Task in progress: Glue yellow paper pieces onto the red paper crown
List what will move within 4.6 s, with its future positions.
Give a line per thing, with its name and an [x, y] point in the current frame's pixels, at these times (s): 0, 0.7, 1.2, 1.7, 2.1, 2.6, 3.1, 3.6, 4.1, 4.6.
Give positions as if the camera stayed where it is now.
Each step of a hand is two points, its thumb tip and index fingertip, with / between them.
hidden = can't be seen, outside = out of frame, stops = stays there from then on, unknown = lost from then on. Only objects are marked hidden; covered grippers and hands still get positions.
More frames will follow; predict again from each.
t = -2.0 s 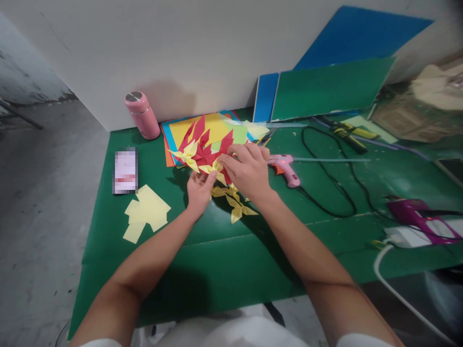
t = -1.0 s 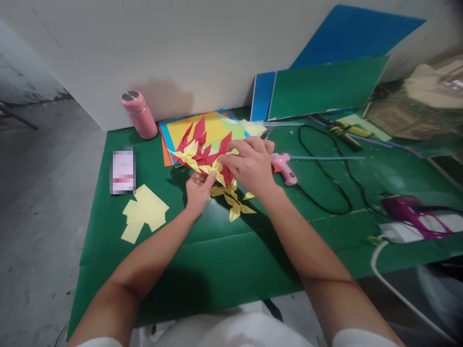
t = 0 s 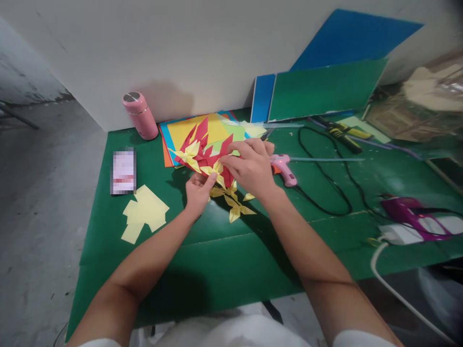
left hand: [218, 171]/[206, 184] [215, 169]/[208, 173] [213, 167]/[205, 172] [213, 166]/[205, 171] [211, 168]/[206, 171] [210, 166]/[203, 169] stops
right hand: [224, 158]/[220, 164] [228, 154]/[226, 147] [234, 152]/[227, 148] [241, 148]/[229, 142] [230, 150]/[234, 149] [209, 169]/[214, 163] [211, 165]/[213, 166] [211, 166]/[213, 166] [213, 164]/[213, 163] [216, 163]/[213, 165]

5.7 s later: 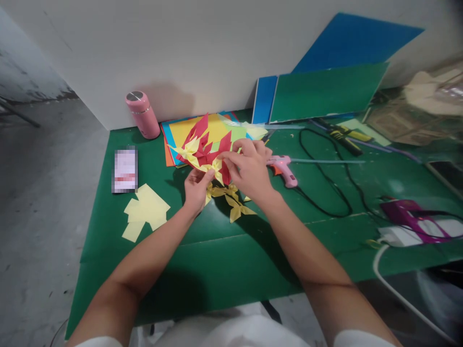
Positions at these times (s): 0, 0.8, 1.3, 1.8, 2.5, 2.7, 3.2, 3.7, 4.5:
red paper crown: [208, 153] [205, 152] [211, 156] [211, 154] [207, 151] [212, 153] [213, 153] [213, 154] [219, 157]
pink hot glue gun: [281, 165] [281, 165] [281, 165] [282, 162] [293, 150] [296, 147] [267, 158] [263, 160] [274, 156]
folded yellow paper flower: [214, 170] [200, 155] [206, 143] [206, 141] [184, 142] [189, 147] [191, 165] [191, 165] [194, 164]
left hand: [214, 169]/[207, 171] [217, 170]/[189, 151] [227, 178]/[215, 165] [235, 189]/[238, 181] [202, 162]/[190, 165] [211, 164]/[203, 162] [222, 169]/[217, 171] [225, 170]/[219, 172] [227, 172]/[220, 176]
right hand: [225, 158]/[217, 159] [265, 143]/[263, 129] [305, 166]/[305, 164] [275, 175]/[281, 170] [283, 168]/[286, 160] [280, 162]/[288, 157] [250, 170]/[267, 166] [253, 171]/[263, 172] [263, 168]/[271, 170]

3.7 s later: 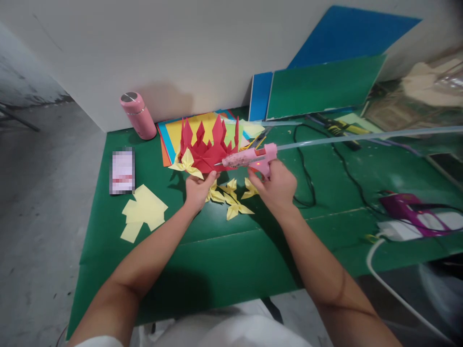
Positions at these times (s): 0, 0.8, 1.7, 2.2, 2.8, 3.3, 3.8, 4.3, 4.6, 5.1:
pink hot glue gun: [255, 158] [267, 154] [264, 154] [257, 160] [255, 159] [272, 153] [274, 149] [267, 161] stops
folded yellow paper flower: [186, 165] [190, 164] [185, 162] [184, 162] [183, 162] [189, 165] [177, 163] stops
left hand: [220, 169]/[214, 171] [222, 171]/[215, 175] [220, 171]/[210, 171] [219, 170]/[210, 169] [219, 170]/[210, 169] [222, 172]/[214, 176] [211, 164]/[203, 168] [208, 164]/[200, 170] stops
right hand: [249, 169]/[259, 169] [258, 166]/[267, 167] [262, 166]/[266, 166] [250, 169]/[262, 173] [254, 168]/[259, 173] [263, 164]/[268, 166] [271, 158]/[281, 154] [265, 163]/[269, 162] [229, 192]/[230, 188] [226, 192]/[224, 193]

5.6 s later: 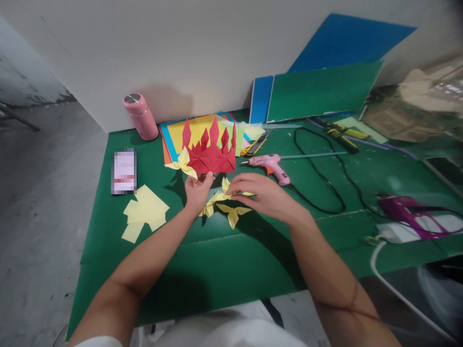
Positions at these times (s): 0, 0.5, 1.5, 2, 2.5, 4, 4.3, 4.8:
folded yellow paper flower: [226, 191] [214, 165] [211, 166] stops
left hand: [216, 167]/[204, 173] [218, 172]/[208, 174] [220, 173]/[211, 170] [217, 172]/[211, 169] [217, 172]/[213, 171] [222, 176]/[214, 171] stops
right hand: [230, 194]/[226, 196] [223, 169]/[216, 173] [217, 172]/[209, 171] [217, 171]/[210, 173] [218, 171]/[211, 172] [217, 173]/[211, 171] stops

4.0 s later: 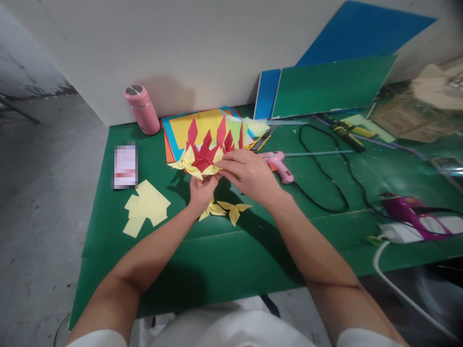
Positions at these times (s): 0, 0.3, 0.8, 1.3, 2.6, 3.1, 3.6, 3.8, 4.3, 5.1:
red paper crown: [208, 153] [209, 154] [209, 154] [209, 153] [213, 154] [214, 153] [214, 153] [214, 153] [217, 155] [219, 156]
folded yellow paper flower: [187, 163] [186, 163] [186, 163] [186, 162] [192, 160] [192, 159] [192, 159] [192, 159] [193, 155] [196, 154]
right hand: [220, 169]/[214, 167] [220, 168]/[213, 168] [218, 169]/[211, 168] [217, 168]/[211, 168] [226, 164]/[218, 171] [226, 162]/[219, 169] [226, 162]/[219, 169] [226, 163]/[219, 169] [227, 163]/[220, 168] [231, 160]/[225, 166]

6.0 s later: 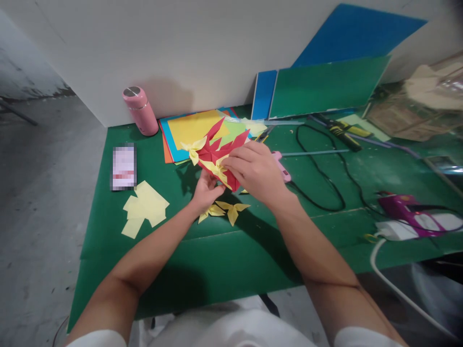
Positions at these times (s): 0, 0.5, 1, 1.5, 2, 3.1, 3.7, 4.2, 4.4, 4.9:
red paper crown: [217, 154] [205, 155] [204, 157] [207, 155] [205, 155] [208, 154] [212, 156] [210, 155] [211, 155] [213, 157]
pink hot glue gun: [279, 161] [279, 161] [279, 161] [270, 159] [278, 146] [260, 155] [274, 148] [266, 155] [269, 152] [278, 149]
folded yellow paper flower: [193, 149] [169, 160] [168, 161] [169, 160] [169, 161] [172, 161] stops
folded yellow paper flower: [218, 170] [195, 164] [184, 164] [185, 163] [184, 164] [189, 163] stops
left hand: [231, 184]/[219, 167] [216, 169]/[218, 165] [214, 169]/[205, 154] [217, 168]/[211, 167] [218, 170]/[217, 174] [227, 173]/[219, 174] [229, 174]/[221, 175] [226, 171]/[218, 177] stops
right hand: [226, 162]/[220, 168] [261, 143]/[243, 148] [265, 152]/[259, 147] [264, 167]/[275, 164] [271, 160]/[283, 152] [257, 166]/[262, 158] [265, 161]/[270, 155] [261, 164]/[265, 159] [265, 162]/[267, 159] [271, 160]/[272, 156]

